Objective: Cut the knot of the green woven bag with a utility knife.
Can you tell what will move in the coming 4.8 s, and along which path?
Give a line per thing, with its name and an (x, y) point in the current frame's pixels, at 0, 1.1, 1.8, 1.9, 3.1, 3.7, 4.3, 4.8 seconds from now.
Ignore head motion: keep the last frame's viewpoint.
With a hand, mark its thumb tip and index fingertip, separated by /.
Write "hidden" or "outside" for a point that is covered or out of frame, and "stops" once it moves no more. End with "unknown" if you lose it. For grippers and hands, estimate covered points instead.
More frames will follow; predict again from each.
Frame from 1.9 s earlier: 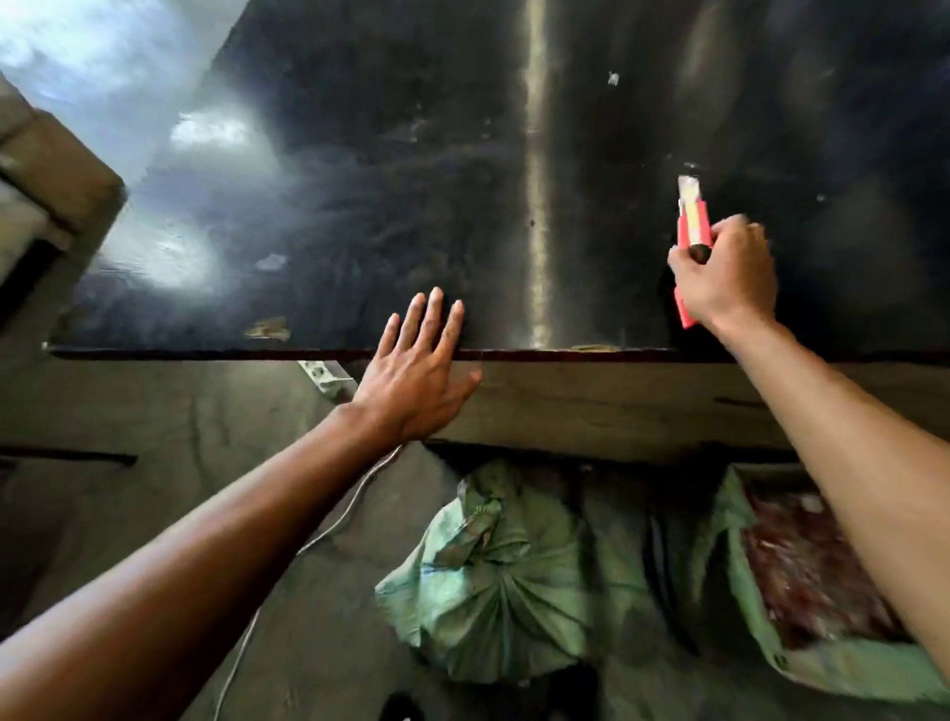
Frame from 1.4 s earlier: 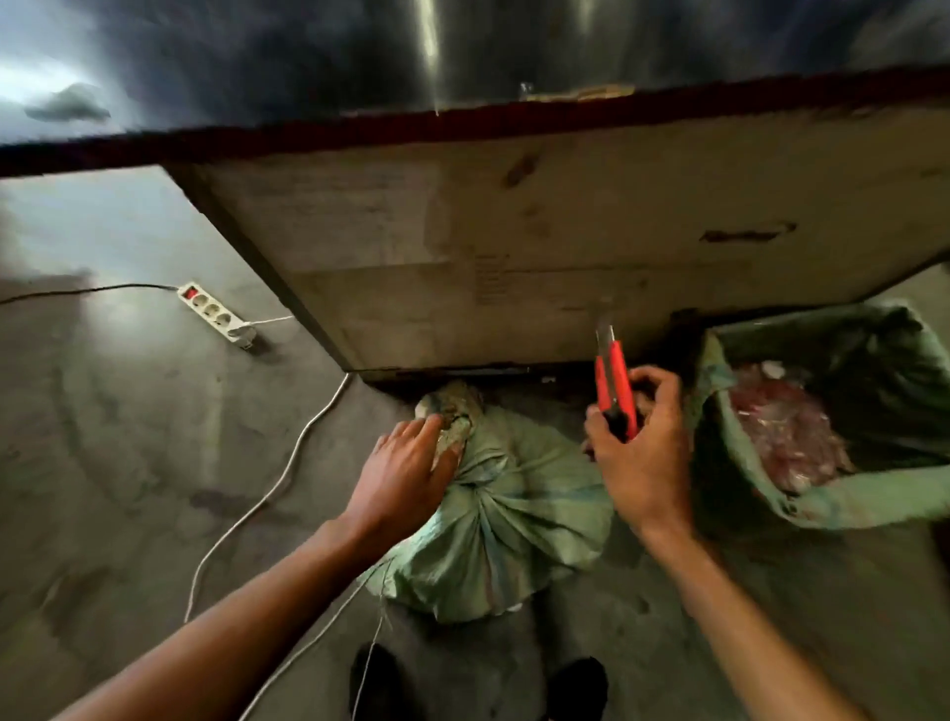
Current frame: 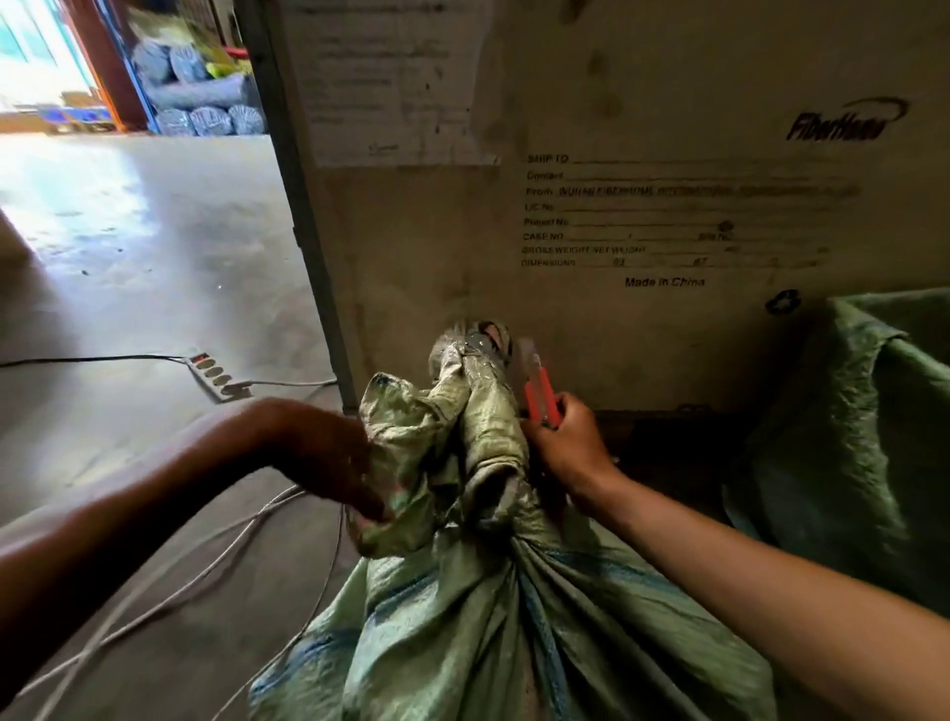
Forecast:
red utility knife: (542, 398) (575, 469) (582, 495) (583, 495) (578, 503) (577, 503) (562, 494) (565, 378)
green woven bag with blue and orange stripes: (497, 572) (492, 587) (486, 608) (483, 612) (481, 617) (484, 617) (478, 617) (493, 625)
left hand: (390, 516)/(350, 505) (478, 421)/(441, 425) (467, 419)/(441, 419) (467, 418)/(444, 421) (466, 424)/(438, 422) (462, 422)/(439, 422) (462, 442)/(458, 451) (472, 449)/(453, 451)
right hand: (514, 417)/(526, 407) (550, 481)/(551, 479) (576, 518)/(560, 471) (580, 521)/(564, 472) (571, 526)/(558, 472) (569, 523)/(559, 469) (569, 520)/(561, 468) (546, 383)/(553, 386)

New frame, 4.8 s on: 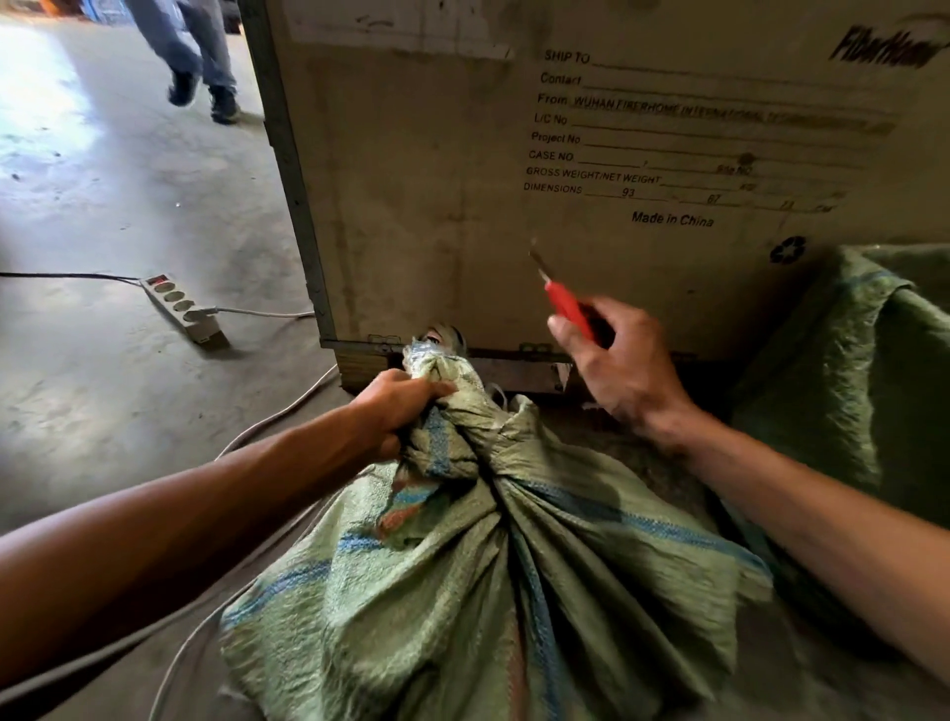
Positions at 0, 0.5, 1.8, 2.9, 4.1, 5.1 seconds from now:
red utility knife: (570, 311) (561, 409) (549, 440) (592, 324) (539, 331) (529, 397)
green woven bag with blue and orange stripes: (487, 557) (482, 552) (475, 560) (490, 512) (487, 493) (480, 507)
left hand: (461, 386)/(440, 388) (445, 371)/(434, 377) (445, 379)/(442, 386) (492, 360)/(475, 334) (452, 262)/(404, 263) (420, 259)/(385, 255)
right hand: (550, 315)/(555, 320) (532, 419)/(542, 403) (550, 467)/(547, 415) (530, 302)/(537, 322) (517, 329)/(507, 329) (505, 398)/(501, 407)

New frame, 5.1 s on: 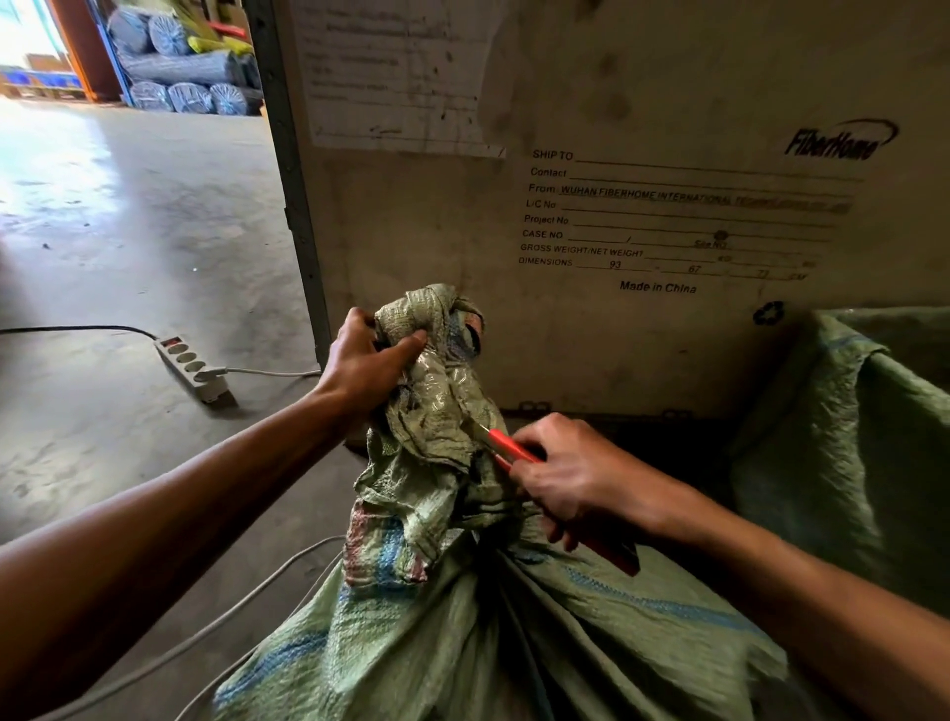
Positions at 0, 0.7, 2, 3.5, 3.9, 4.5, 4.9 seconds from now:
red utility knife: (527, 462) (587, 355) (556, 384) (560, 348) (562, 349) (566, 350) (514, 388)
green woven bag with blue and orange stripes: (482, 572) (505, 535) (508, 551) (512, 535) (505, 530) (486, 524) (481, 530)
left hand: (424, 330)/(392, 326) (443, 382)/(439, 319) (455, 324)/(429, 333) (480, 393)/(452, 322) (496, 356)/(438, 324) (464, 311)/(420, 314) (457, 309)/(428, 314)
right hand: (505, 464)/(501, 472) (536, 374)/(539, 348) (544, 410)/(545, 407) (523, 380)/(526, 372) (504, 390)/(519, 358) (531, 370)/(543, 379) (506, 402)/(510, 424)

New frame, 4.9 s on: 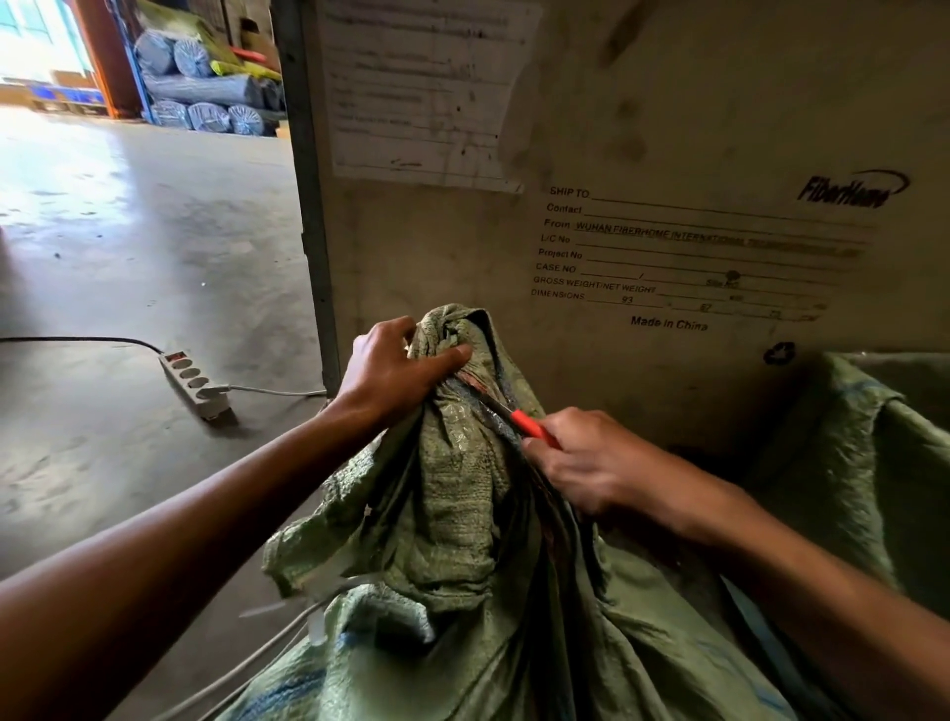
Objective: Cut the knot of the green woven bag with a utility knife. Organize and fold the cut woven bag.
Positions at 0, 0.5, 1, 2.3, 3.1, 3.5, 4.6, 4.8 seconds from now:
red utility knife: (531, 428) (559, 451) (605, 387) outside stops
green woven bag with blue and orange stripes: (490, 572) (499, 570) (521, 566) (635, 672) (571, 485) (561, 444) (643, 333) (787, 206)
left hand: (473, 342)/(442, 345) (476, 344)/(442, 353) (535, 393)/(482, 351) (652, 490)/(673, 458) (520, 319)/(538, 291) (552, 229)/(541, 225) (659, 60)/(674, 38) (684, 65)/(668, 73)
right hand: (520, 439)/(523, 463) (555, 460)/(576, 486) (540, 408)/(542, 394) (804, 687)/(824, 716) (626, 276)/(604, 281) (640, 222)/(607, 243) (774, 170)/(743, 141) outside/(820, 3)

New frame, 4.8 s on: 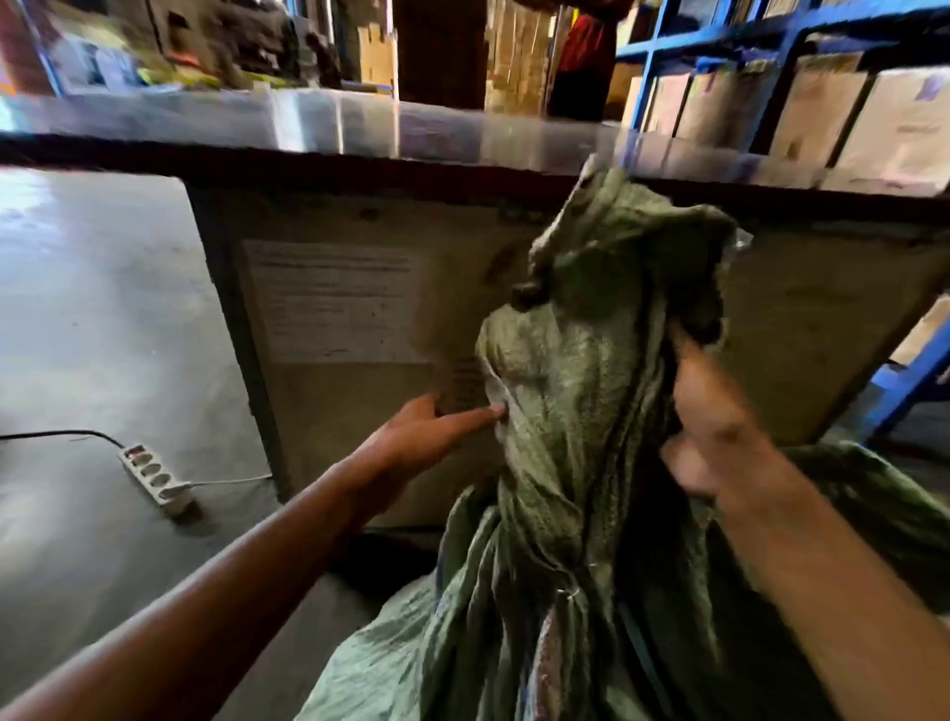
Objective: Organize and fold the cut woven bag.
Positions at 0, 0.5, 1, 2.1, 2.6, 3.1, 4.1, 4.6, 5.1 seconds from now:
green woven bag with blue and orange stripes: (572, 498) outside hidden hidden hidden hidden hidden hidden hidden
left hand: (503, 406)/(494, 406) outside unknown
right hand: (649, 308)/(601, 331) outside unknown

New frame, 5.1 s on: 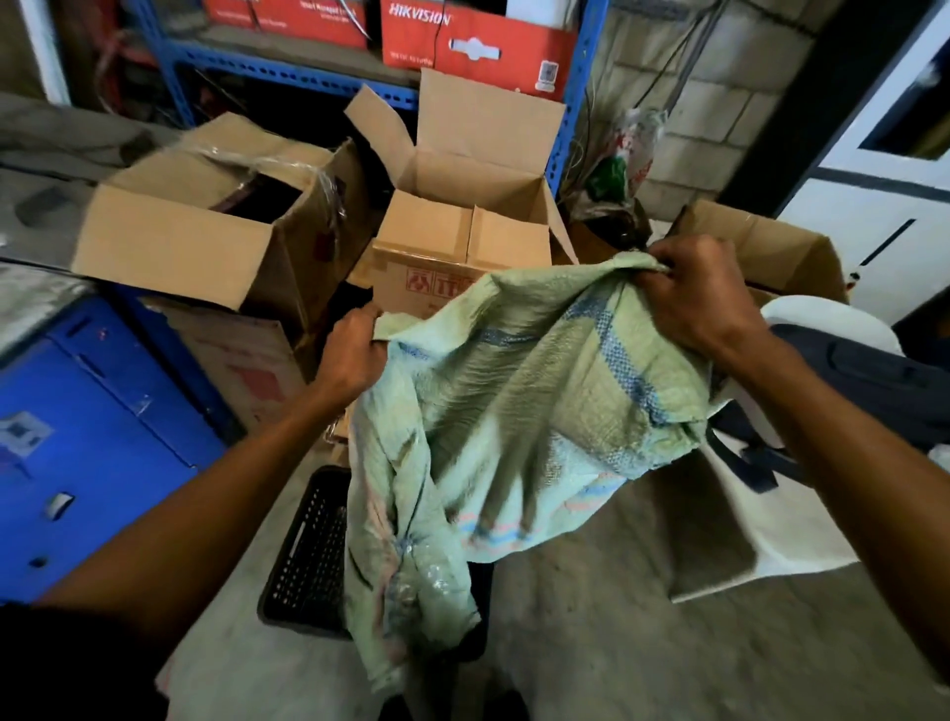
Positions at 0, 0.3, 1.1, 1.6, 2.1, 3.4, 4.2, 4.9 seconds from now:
green woven bag with blue and orange stripes: (505, 424) (492, 435) (480, 543) (402, 512) (433, 535) (384, 450) (387, 323) (332, 205)
left hand: (374, 334)/(384, 321) (374, 358)/(371, 334) (457, 385)/(474, 377) (365, 293)/(375, 291) (393, 382)/(404, 365) (311, 296)/(309, 286) (106, 3)/(120, 9) outside
right hand: (635, 261)/(625, 263) (600, 268)/(598, 270) (518, 384)/(518, 391) (464, 444)/(471, 465) (441, 407)/(441, 393) (435, 269)/(413, 250) (415, 54)/(393, 70) outside

